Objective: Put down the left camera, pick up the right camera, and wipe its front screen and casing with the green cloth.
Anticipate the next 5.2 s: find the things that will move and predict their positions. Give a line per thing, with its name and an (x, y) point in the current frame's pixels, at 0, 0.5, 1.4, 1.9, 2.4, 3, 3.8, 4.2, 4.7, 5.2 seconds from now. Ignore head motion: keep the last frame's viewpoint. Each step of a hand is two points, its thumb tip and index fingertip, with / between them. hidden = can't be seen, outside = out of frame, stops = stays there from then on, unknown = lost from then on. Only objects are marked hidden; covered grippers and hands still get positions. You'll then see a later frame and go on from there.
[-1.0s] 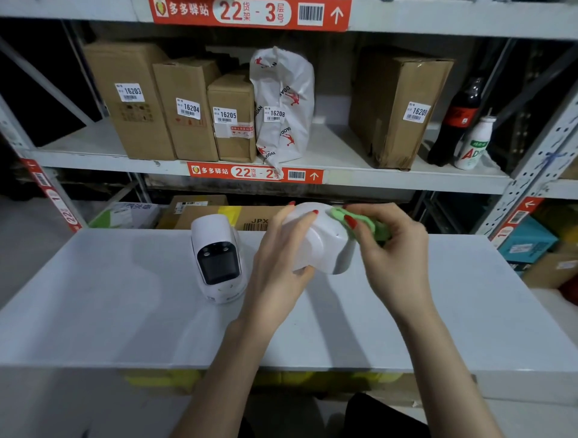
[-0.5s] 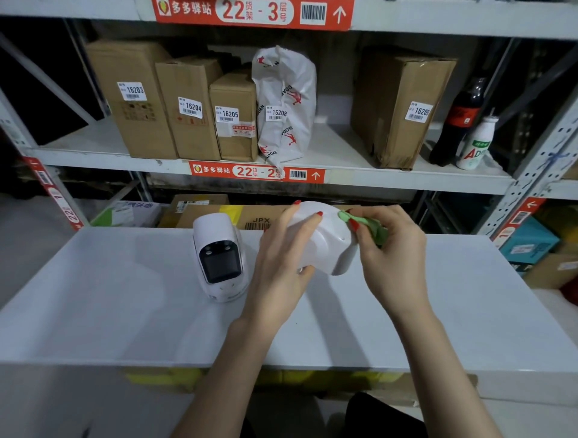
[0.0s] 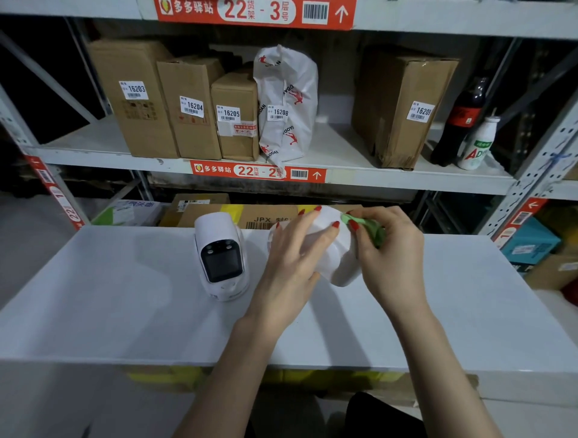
white security camera with black screen: (323, 246) (331, 247) (321, 241) (323, 237) (319, 245) (313, 252) (326, 257) (325, 251) (328, 256) (312, 242)
green cloth: (368, 228) (379, 226) (363, 230) (380, 228) (362, 227) (342, 241) (372, 250) (367, 252) (366, 250) (350, 256)
left hand: (308, 269)/(332, 225) (304, 265)/(340, 229) (316, 265)/(315, 211) (325, 261)/(308, 207) (335, 262)/(307, 213) (329, 258)/(300, 221) (335, 261)/(306, 221) (326, 248)/(299, 216) (332, 254)/(304, 215) (316, 238)/(293, 213)
right hand: (359, 225)/(345, 209) (370, 223)/(356, 211) (347, 227)/(337, 217) (366, 213)/(363, 207) (348, 224)/(339, 214) (336, 241)/(320, 230) (369, 228)/(359, 223) (364, 235)/(357, 230) (364, 234)/(345, 219) (311, 281)/(311, 235)

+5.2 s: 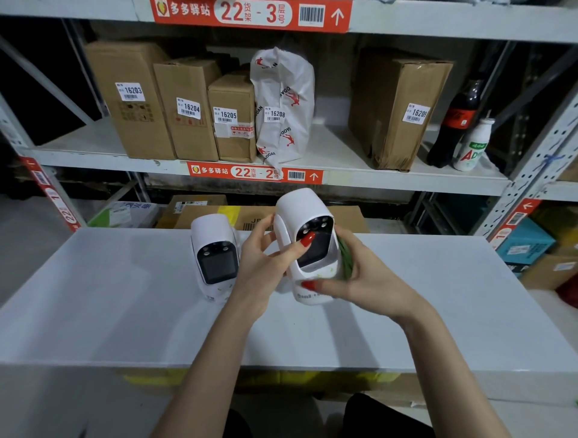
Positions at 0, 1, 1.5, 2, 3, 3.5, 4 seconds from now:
green cloth: (346, 257) hidden hidden (337, 259) (323, 266) (340, 278) (329, 296)
left hand: (312, 239)/(290, 215) (311, 231)/(299, 209) (300, 224)/(301, 217) (309, 230)/(302, 212) (296, 242)/(288, 228) (299, 239)/(290, 227) (298, 238)/(285, 224)
right hand: (308, 282)/(307, 236) (299, 290)/(319, 221) (298, 292)/(325, 219) (306, 249)/(311, 227) (315, 269)/(308, 233) (353, 282)/(349, 279) (318, 313)/(337, 309)

